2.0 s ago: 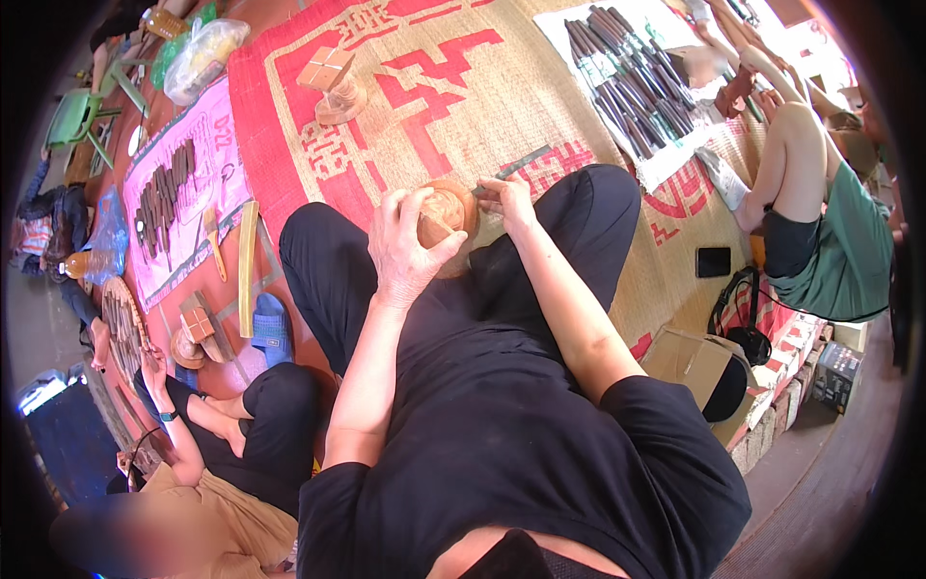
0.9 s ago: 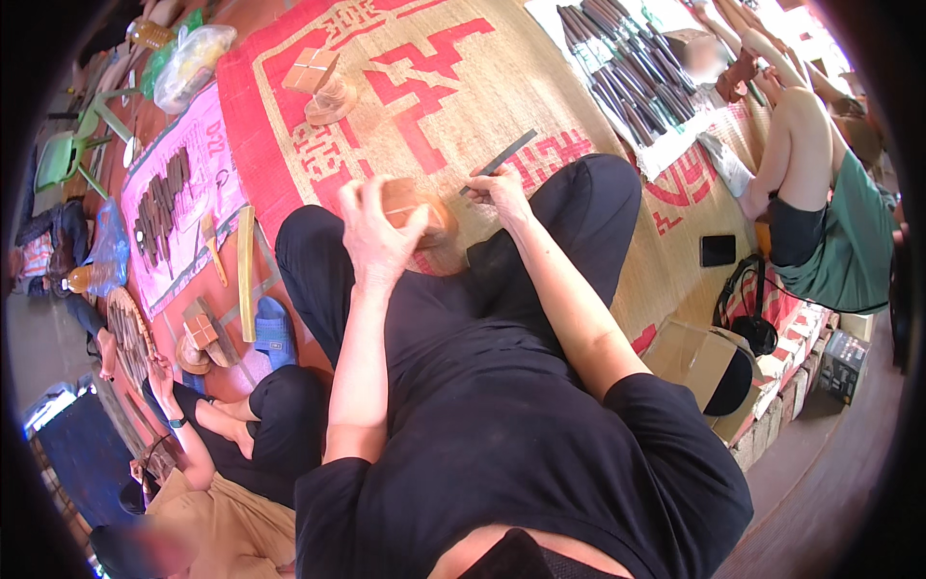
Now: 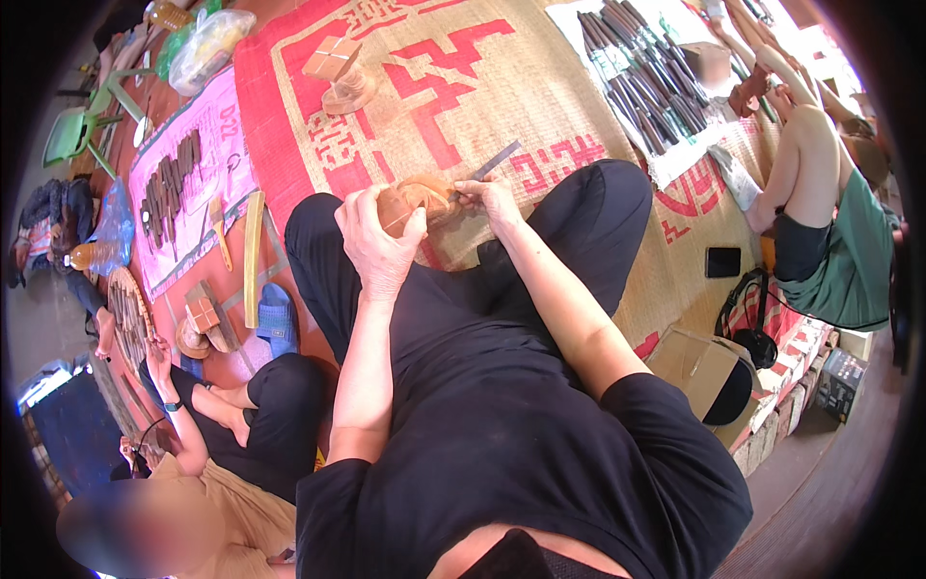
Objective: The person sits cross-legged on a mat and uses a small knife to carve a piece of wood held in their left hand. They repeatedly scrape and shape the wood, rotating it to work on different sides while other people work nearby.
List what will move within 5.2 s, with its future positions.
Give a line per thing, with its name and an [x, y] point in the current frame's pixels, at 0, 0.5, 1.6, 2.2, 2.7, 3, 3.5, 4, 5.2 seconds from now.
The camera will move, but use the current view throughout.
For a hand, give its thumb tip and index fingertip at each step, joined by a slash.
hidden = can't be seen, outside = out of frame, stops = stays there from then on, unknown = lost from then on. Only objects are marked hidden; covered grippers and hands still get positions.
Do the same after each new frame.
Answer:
carved wooden figure: [415, 204] [415, 207] [420, 213] [424, 214] [425, 212] [424, 214] [433, 226] stops
flat steel carving knife: [485, 169] [492, 168] [486, 167] [505, 162] [484, 163] [490, 160] [485, 170] [505, 162] [500, 159]
left hand: [418, 211]/[384, 189] [412, 220]/[382, 195] [419, 231]/[393, 206] [426, 235]/[400, 208] [429, 236]/[402, 207] [430, 239]/[406, 210] [440, 251]/[417, 219] [444, 254]/[426, 220] [451, 260]/[434, 226]
right hand: [460, 185]/[468, 185] [463, 179]/[471, 178] [454, 182]/[459, 180] [473, 170]/[475, 171] [453, 180]/[455, 179] [460, 174]/[462, 174] [458, 182]/[461, 179] [473, 168]/[474, 170] [466, 172]/[467, 173]

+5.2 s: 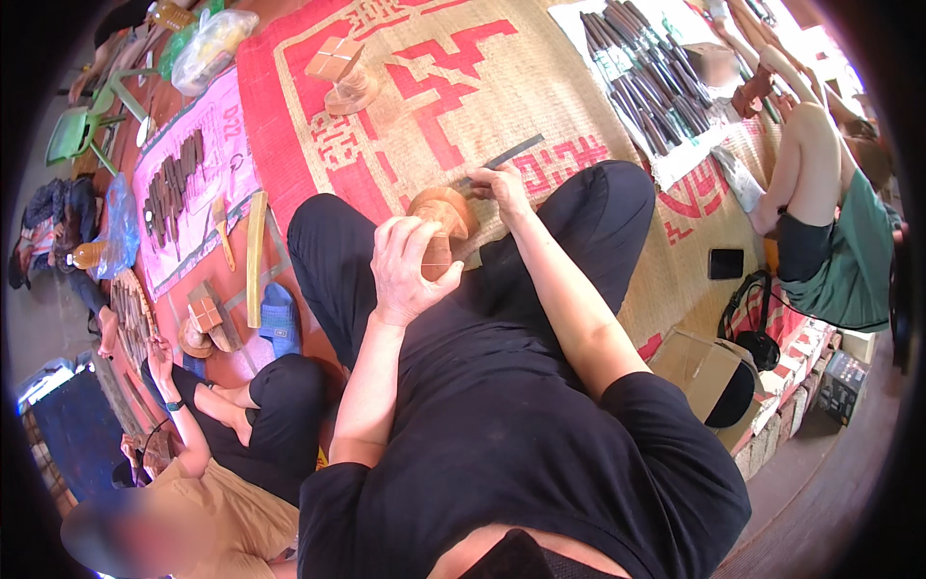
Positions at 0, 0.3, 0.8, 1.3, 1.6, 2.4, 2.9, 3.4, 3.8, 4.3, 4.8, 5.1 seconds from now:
carved wooden figure: [440, 223] [441, 224] [441, 224] [440, 223] [437, 225] [431, 217] [433, 217] [434, 217] [425, 218] stops
left hand: [453, 261]/[436, 227] [454, 261]/[438, 227] [453, 262]/[437, 226] [452, 260]/[437, 224] [451, 258]/[434, 224] [434, 244]/[412, 211] [435, 245]/[416, 211] [439, 240]/[420, 206] [429, 240]/[407, 207] [425, 236]/[402, 203] stops

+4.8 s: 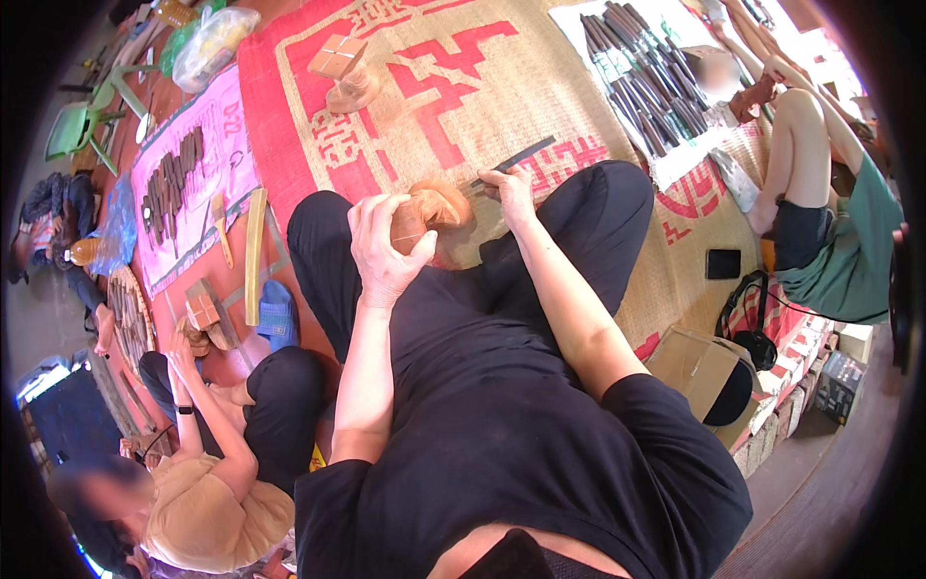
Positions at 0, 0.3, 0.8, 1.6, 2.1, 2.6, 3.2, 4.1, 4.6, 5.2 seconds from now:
flat steel carving knife: [512, 161] [493, 166] [493, 166] [493, 164] [499, 167] [519, 160] [501, 159] [495, 167] [506, 166] [505, 162]
right hand: [478, 173]/[480, 172] [463, 184]/[462, 179] [464, 184]/[462, 180] [466, 181]/[465, 178] [473, 181]/[471, 177] [486, 175]/[486, 170] [469, 177]/[467, 177] [464, 184]/[460, 180] [474, 179]/[473, 178] [474, 177]/[471, 176]

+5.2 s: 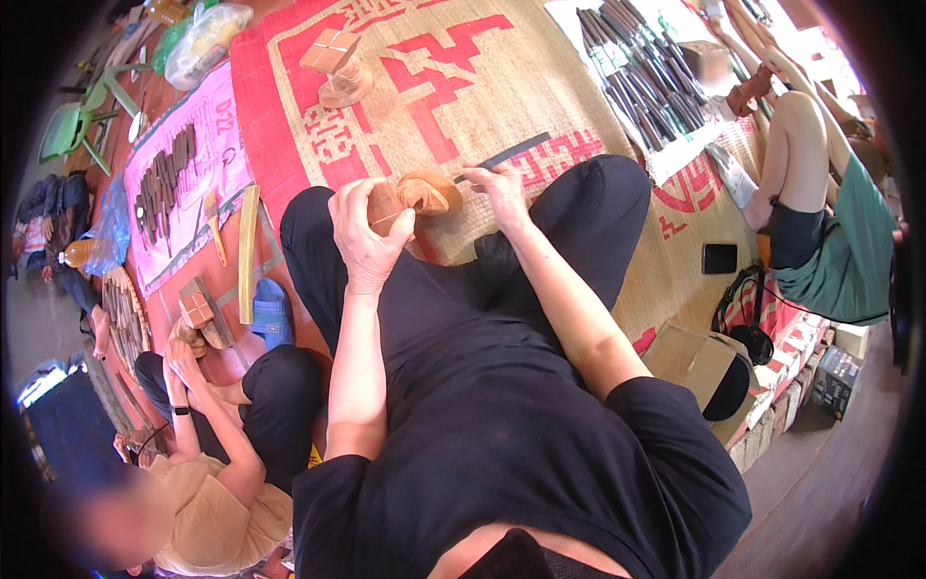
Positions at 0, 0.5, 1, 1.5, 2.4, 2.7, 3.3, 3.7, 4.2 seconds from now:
right hand: [470, 171]/[467, 170] [459, 181]/[456, 178] [471, 176]/[468, 177] [481, 168]/[476, 171] [455, 181]/[450, 178] [457, 184]/[457, 184] stops

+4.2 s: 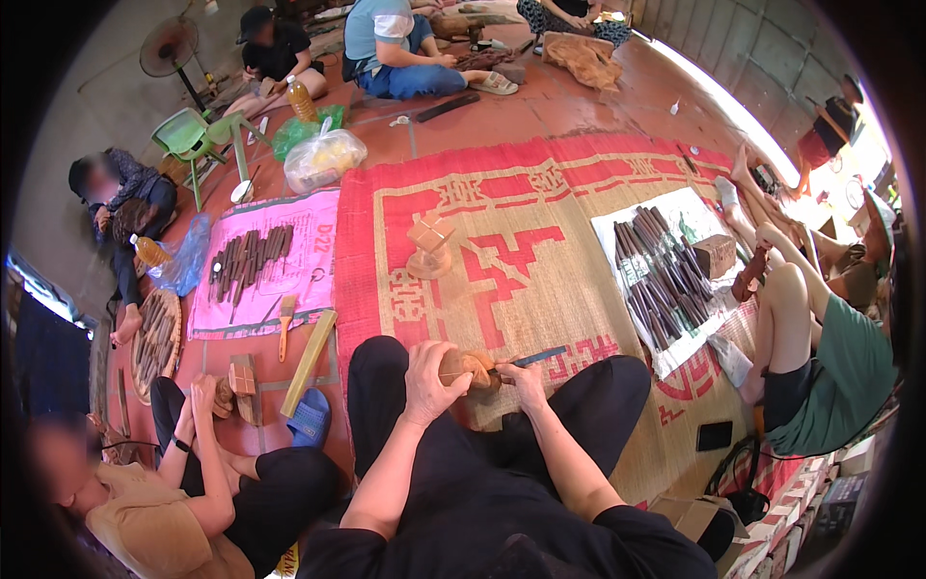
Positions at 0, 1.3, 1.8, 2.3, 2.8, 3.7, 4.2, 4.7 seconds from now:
right hand: [502, 366]/[501, 366] [507, 359]/[502, 360] [508, 358]/[504, 360] [516, 358]/[513, 359] [521, 354]/[518, 355] [518, 354]/[513, 357] [516, 354]/[514, 355] [503, 356]/[498, 356]

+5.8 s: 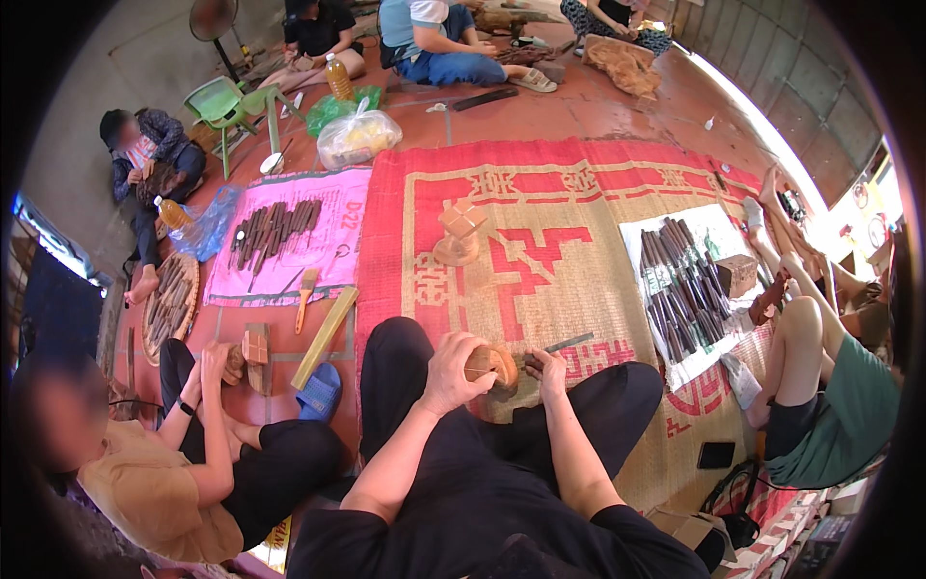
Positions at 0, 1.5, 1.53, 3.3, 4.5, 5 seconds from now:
flat steel carving knife: [558, 347] [543, 346] [539, 347] [555, 344] [560, 351] [548, 346]

